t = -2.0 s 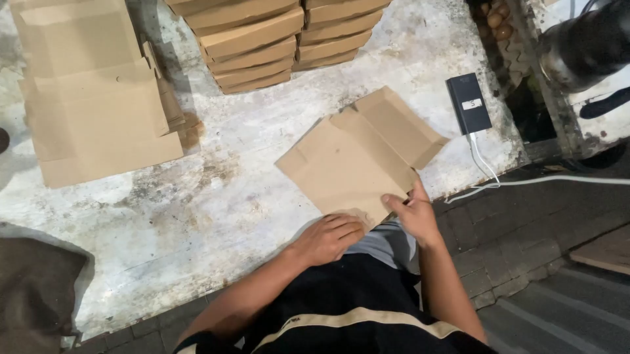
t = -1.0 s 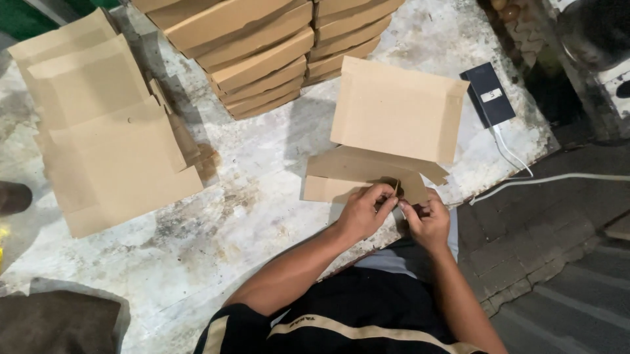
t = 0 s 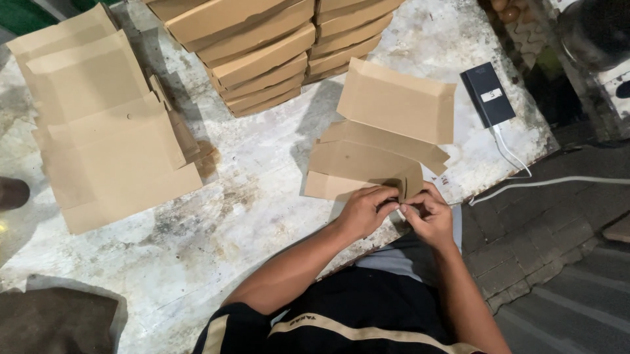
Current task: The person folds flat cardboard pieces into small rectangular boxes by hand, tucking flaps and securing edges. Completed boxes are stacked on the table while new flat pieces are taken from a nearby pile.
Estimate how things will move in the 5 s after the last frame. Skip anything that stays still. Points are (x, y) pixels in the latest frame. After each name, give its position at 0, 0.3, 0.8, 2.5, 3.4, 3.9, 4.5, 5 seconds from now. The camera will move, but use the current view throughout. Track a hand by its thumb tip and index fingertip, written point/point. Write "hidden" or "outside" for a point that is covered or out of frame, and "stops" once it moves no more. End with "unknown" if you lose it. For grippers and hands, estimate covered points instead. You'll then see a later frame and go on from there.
brown cardboard folding box: (386, 138) (387, 138) (387, 148) (370, 148) (370, 155) (373, 140) stops
left hand: (396, 201)/(401, 188) (391, 196)/(401, 186) (395, 198)/(396, 193) (402, 197)/(404, 194) (399, 200)/(405, 196) (406, 183)/(406, 185) (404, 214)/(407, 197) (400, 223)/(408, 195)
right hand: (403, 205)/(407, 203) (396, 212)/(403, 203) (402, 206)/(411, 221) outside outside unknown

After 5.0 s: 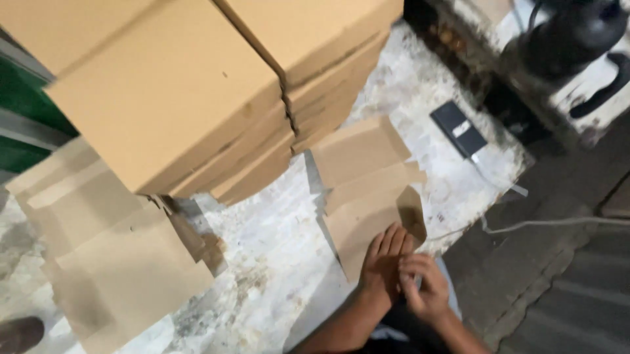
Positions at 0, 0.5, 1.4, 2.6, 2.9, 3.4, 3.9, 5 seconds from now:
brown cardboard folding box: (369, 189) (367, 185) (373, 197) (403, 205) (402, 205) (404, 209) (389, 208) (381, 235)
left hand: (411, 265)/(412, 236) (410, 258)/(415, 241) (357, 266)/(333, 234) (365, 267)/(361, 262) (366, 268)/(363, 265) (367, 269)/(370, 269) (346, 262)/(342, 271) (354, 255)/(346, 262)
right hand: (404, 274)/(400, 268) (416, 280)/(413, 258) (372, 281)/(365, 273) (374, 270)/(380, 259) (375, 271)/(381, 259) (374, 272)/(378, 264) (373, 291)/(373, 279) (401, 272)/(423, 243)

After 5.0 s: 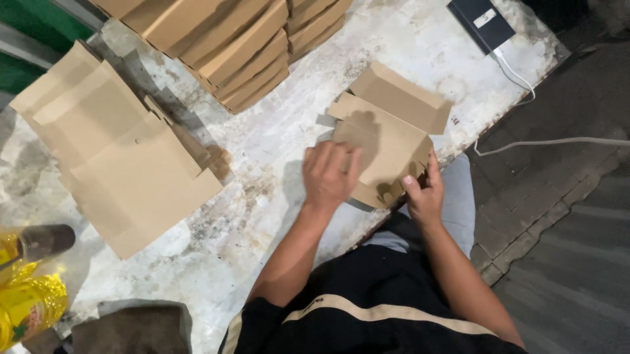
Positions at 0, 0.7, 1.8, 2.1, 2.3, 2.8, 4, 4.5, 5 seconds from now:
brown cardboard folding box: (389, 136) (368, 135) (389, 115) (388, 109) (378, 107) (362, 133) (371, 137) stops
left hand: (359, 149)/(350, 156) (405, 160)/(401, 153) (385, 164)/(383, 163) (380, 162)/(380, 162) (367, 163)/(369, 163) (388, 164)/(386, 162) (397, 173)/(400, 168) (389, 162)/(393, 157) (388, 163)/(390, 160)
right hand: (410, 177)/(434, 149) (386, 204)/(402, 164) (370, 194)/(408, 159) (377, 188)/(405, 165) (392, 177)/(405, 157) (408, 166)/(408, 172) (402, 160)/(404, 165) (400, 163)/(403, 166) (395, 167)/(400, 168)

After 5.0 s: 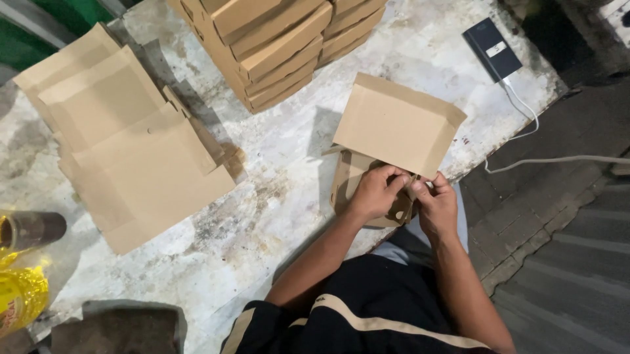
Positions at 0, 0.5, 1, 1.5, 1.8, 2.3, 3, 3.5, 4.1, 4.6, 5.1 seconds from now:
brown cardboard folding box: (392, 148) (387, 149) (389, 150) (431, 142) (438, 146) (436, 128) (442, 156) (443, 170) (443, 166) (446, 166) (435, 167)
left hand: (405, 177)/(406, 174) (398, 171)/(399, 175) (405, 184)/(405, 172) (397, 161)/(370, 129) (396, 167)/(380, 131) (406, 181)/(389, 162) (412, 182)/(413, 175) (416, 188)/(415, 187) (422, 187)/(421, 183) (422, 187)/(427, 186) (397, 171)/(397, 155)
right hand: (413, 181)/(417, 182) (408, 180)/(403, 173) (415, 180)/(409, 184) (441, 176)/(441, 172) (444, 169)/(440, 171) (423, 196)/(424, 178) (427, 177)/(430, 178) (418, 179)/(422, 166) (418, 192)/(421, 177) (425, 194)/(427, 170) (410, 198)/(420, 193)

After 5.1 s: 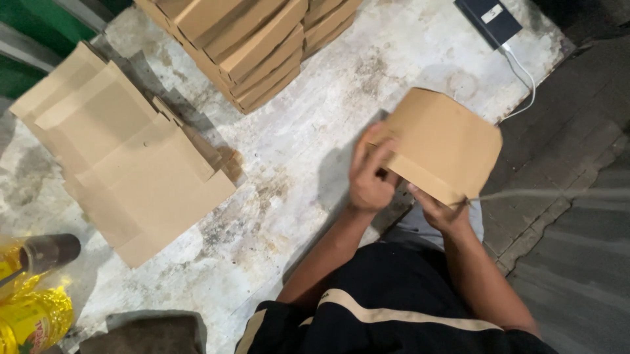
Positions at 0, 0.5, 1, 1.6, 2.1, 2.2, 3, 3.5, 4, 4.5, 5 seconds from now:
brown cardboard folding box: (438, 146) (420, 139) (430, 157) (440, 114) (418, 107) (411, 110) (387, 117) (379, 123) (376, 132) (413, 157) (427, 131)
left hand: (398, 154)/(396, 137) (371, 134)/(375, 131) (383, 141)/(389, 145) (368, 141)/(363, 130) (418, 162)/(411, 139) (416, 159)/(415, 146) (410, 157)/(413, 153) (411, 160)/(417, 159) (410, 172)/(421, 169) (382, 149)/(376, 129) (402, 161)/(412, 150)
right hand: (415, 180)/(425, 173) (488, 151)/(495, 117) (501, 147)/(482, 161) (491, 144)/(516, 135) (407, 160)/(434, 152) (408, 155)/(431, 153) (416, 162)/(426, 161) (417, 164)/(424, 162) (407, 169)/(420, 159) (476, 153)/(480, 142) (422, 183)/(421, 161)

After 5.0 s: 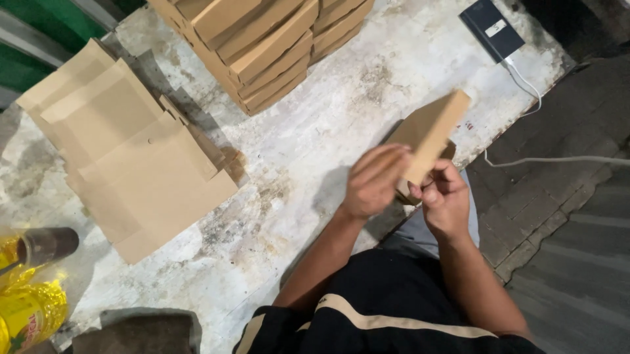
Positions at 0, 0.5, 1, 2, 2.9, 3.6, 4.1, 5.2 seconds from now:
brown cardboard folding box: (428, 140) (436, 137) (433, 134) (430, 133) (405, 124) (420, 130) (433, 143) hidden
left hand: (403, 169)/(413, 158) (411, 168)/(414, 165) (411, 165)/(412, 162) (401, 156)/(404, 150) (367, 146)/(358, 134) (409, 165)/(408, 157) (432, 197)/(426, 181) unknown
right hand: (422, 190)/(422, 169) (419, 171)/(425, 168) (424, 170)/(424, 166) (420, 170)/(427, 146) (407, 178)/(438, 137) (415, 178)/(428, 146) (444, 154)/(497, 117) (373, 186)/(370, 170)

